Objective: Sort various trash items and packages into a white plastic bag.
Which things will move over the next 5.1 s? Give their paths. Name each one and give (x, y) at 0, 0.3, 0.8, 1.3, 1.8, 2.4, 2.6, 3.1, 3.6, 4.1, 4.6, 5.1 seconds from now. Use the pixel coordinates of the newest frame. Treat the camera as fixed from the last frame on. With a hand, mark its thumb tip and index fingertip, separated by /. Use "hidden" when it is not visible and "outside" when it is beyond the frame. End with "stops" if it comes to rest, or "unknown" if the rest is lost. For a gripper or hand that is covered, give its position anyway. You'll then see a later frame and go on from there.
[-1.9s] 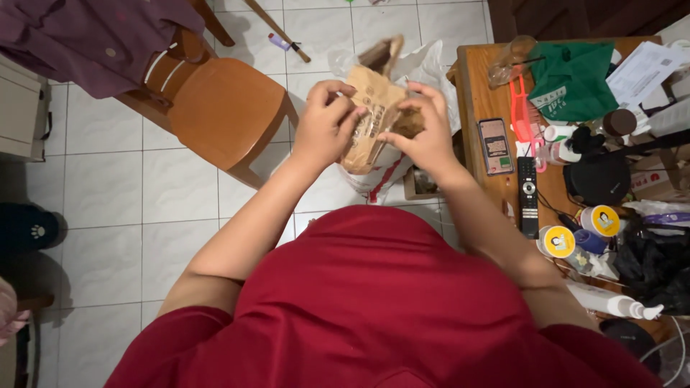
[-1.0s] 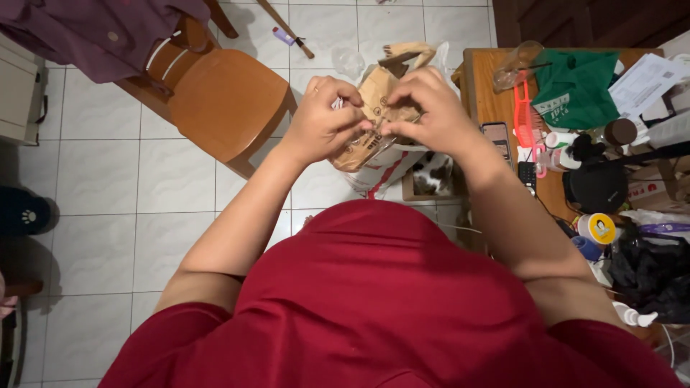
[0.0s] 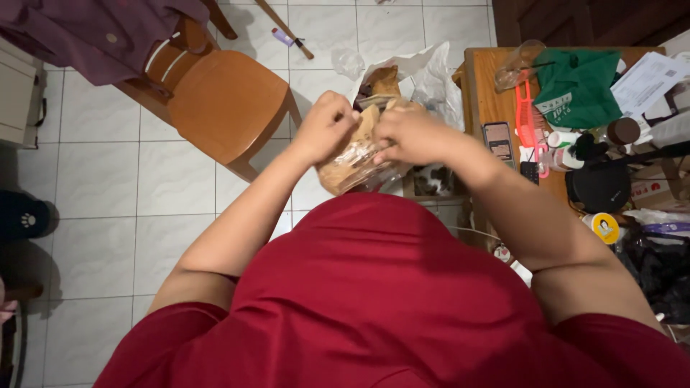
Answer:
brown cardboard package: (356, 153) (350, 154) (356, 117) (358, 143) (359, 97) (340, 70) (343, 74) (356, 83) (345, 113) (347, 148) (326, 154) (333, 155)
left hand: (358, 118)/(349, 118) (371, 117)/(348, 121) (328, 80)/(328, 88) (360, 112)/(350, 87) (345, 73)/(330, 72) (306, 57)/(305, 61) (307, 58)/(293, 53) (325, 69)/(324, 50) (339, 69)/(330, 61) (328, 93)/(313, 81) (336, 59)/(331, 53) (348, 82)/(327, 84)
right hand: (374, 167)/(382, 147) (371, 172)/(376, 153) (372, 146)/(376, 142) (353, 139)/(364, 139) (355, 140)/(369, 142) (365, 130)/(384, 73) (343, 125)/(378, 45) (370, 138)/(381, 116) (373, 143)/(385, 133) (370, 107)/(371, 88) (352, 139)/(382, 109) (360, 107)/(371, 90)

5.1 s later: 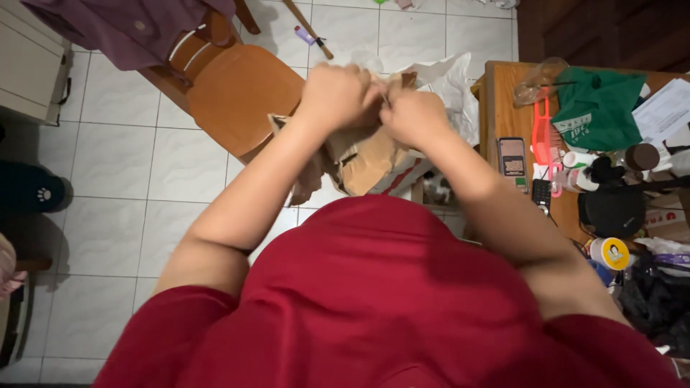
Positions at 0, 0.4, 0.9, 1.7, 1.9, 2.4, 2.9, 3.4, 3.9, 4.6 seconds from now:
brown cardboard package: (354, 153) (371, 156) (365, 157) (405, 122) (375, 131) (375, 141) (367, 125) (369, 101) (411, 80) (373, 106)
left hand: (376, 83)/(355, 83) (371, 144)/(371, 138) (391, 138)/(397, 130) (360, 106)/(363, 103) (328, 83)/(320, 53) (386, 131)/(375, 97) (375, 113)/(382, 103) (383, 130)/(383, 130) (398, 122)/(377, 133) (381, 127)/(385, 141)
right hand: (384, 108)/(396, 92) (419, 127)/(423, 126) (403, 112)/(406, 108) (465, 47)/(467, 49) (419, 72)/(430, 69) (410, 106)/(430, 100) (411, 115)/(409, 103) (415, 111)/(415, 116) (442, 110)/(443, 102) (425, 109)/(425, 103)

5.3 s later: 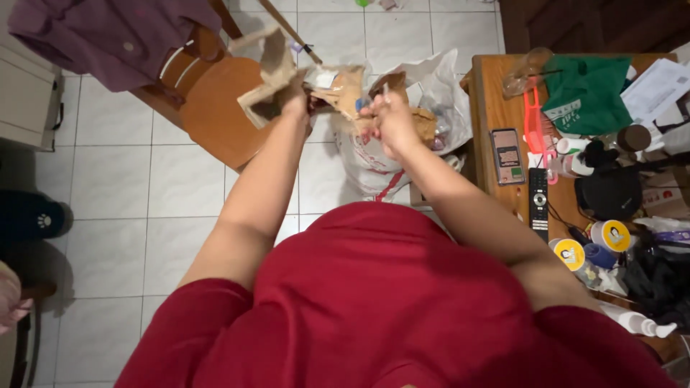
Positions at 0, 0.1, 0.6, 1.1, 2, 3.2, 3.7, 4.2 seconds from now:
brown cardboard package: (318, 88) (307, 104) (336, 85) (336, 83) (354, 104) (353, 125) (403, 120) (388, 108)
left hand: (301, 69)/(308, 86) (292, 64)/(300, 78) (327, 78)/(341, 88) (342, 81)/(357, 94) (363, 123)/(364, 124) (363, 121)/(377, 119) (392, 152)/(375, 165) (364, 165)/(359, 169)
right hand: (381, 96)/(376, 102) (372, 110)/(369, 114) (376, 118)/(408, 64) (396, 112)/(396, 101) (394, 91)/(399, 98) (385, 92)/(384, 89) (447, 75)/(444, 77) (465, 58)/(463, 67)

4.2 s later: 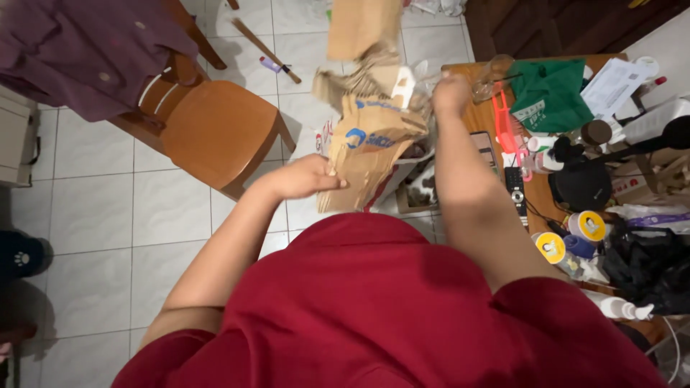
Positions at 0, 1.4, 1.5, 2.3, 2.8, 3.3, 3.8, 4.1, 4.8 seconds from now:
brown cardboard package: (369, 124) (359, 118) (365, 115) (341, 143) (358, 152) (434, 80) (391, 95) (392, 101) (395, 92)
white sack with red print: (401, 156) (401, 156) (401, 156) (401, 156) (401, 156) (397, 132) (396, 104) (407, 94) (408, 84)
left hand: (345, 182)/(340, 185) (366, 145)/(361, 144) (367, 149)/(363, 147) (332, 120)/(333, 114) (372, 113)/(369, 98) (373, 121)/(373, 107) (338, 110)/(340, 75) (343, 117)/(355, 84) (363, 162)/(372, 155)
right hand: (442, 73)/(441, 81) (382, 106)/(388, 111) (385, 102)/(392, 109) (357, 147)/(352, 135) (378, 167)/(367, 151) (436, 117)/(448, 104) (384, 162)/(371, 143) (362, 149)/(355, 134) (378, 153)/(380, 122)

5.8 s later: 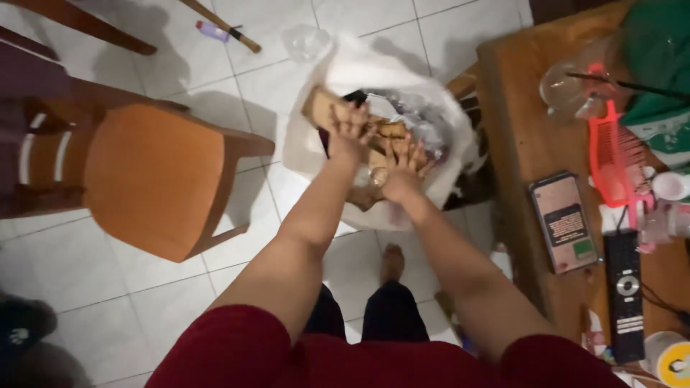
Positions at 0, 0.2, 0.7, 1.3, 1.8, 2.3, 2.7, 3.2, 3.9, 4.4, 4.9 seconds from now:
brown cardboard package: (356, 140) (343, 141) (341, 137) (339, 159) (326, 199) (312, 246) (312, 246) (329, 314) hidden hidden hidden
white sack with red print: (379, 135) (379, 135) (379, 135) (358, 142) (332, 166) (350, 162) (385, 171) (374, 224) (266, 308) stops
left hand: (367, 160)/(379, 127) (344, 172)/(361, 145) (338, 200)/(362, 151) (354, 176)/(350, 157) (333, 182)/(346, 159) (249, 156)/(244, 159) (275, 149)/(270, 148) (285, 207)/(279, 195) (196, 98)/(151, 54) (106, 26)/outside (196, 68)/(138, 41)
right hand: (367, 195)/(387, 144) (363, 202)/(376, 159) (369, 159)/(384, 119) (435, 51)/(428, 43) (383, 200)/(404, 163) (434, 203)/(441, 197) (446, 222)/(470, 206) (375, 257)/(411, 219) (263, 147)/(275, 81) (266, 50)/outside (345, 80)/(358, 9)

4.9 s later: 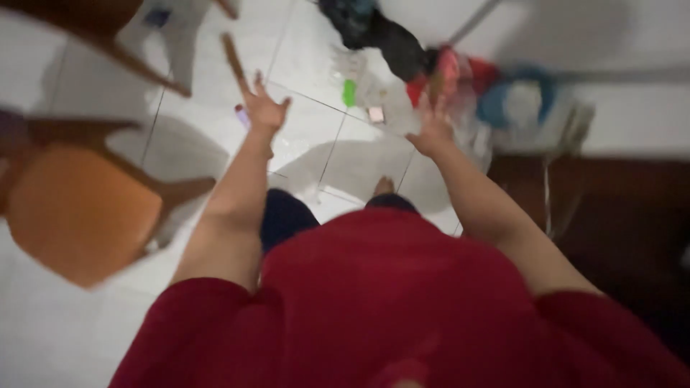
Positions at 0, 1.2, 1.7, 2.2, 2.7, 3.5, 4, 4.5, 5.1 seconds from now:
small pink packet: (375, 113) (379, 134) (348, 166) (373, 150) (396, 145) (433, 137) (413, 149) (420, 161) (429, 174)
clear plastic packaging piece: (371, 97) (371, 97) (371, 97) (371, 97) (371, 97) (354, 110) (371, 136) (370, 141) (418, 157)
crumpled clear plastic wrapper: (350, 63) (350, 63) (350, 63) (350, 63) (350, 63) (393, 72) (385, 83) (372, 134) (408, 111)
green plastic container: (349, 93) (349, 93) (349, 93) (349, 93) (349, 93) (349, 93) (349, 93) (349, 93) (394, 131)
left hand: (290, 103)/(252, 75) (343, 122)/(329, 109) (340, 139)/(329, 142) (348, 165)/(322, 154) (352, 179)/(350, 159) (345, 166)/(319, 172) (354, 170)/(353, 169) (367, 162)/(364, 164) (393, 160)/(393, 155)
right hand: (404, 136)/(426, 91) (379, 143)/(382, 127) (371, 155)/(363, 141) (373, 151)/(369, 149) (403, 135)/(392, 109) (424, 120)/(436, 118) (414, 129)/(419, 128) (372, 175)/(370, 166) (418, 155)/(420, 157)

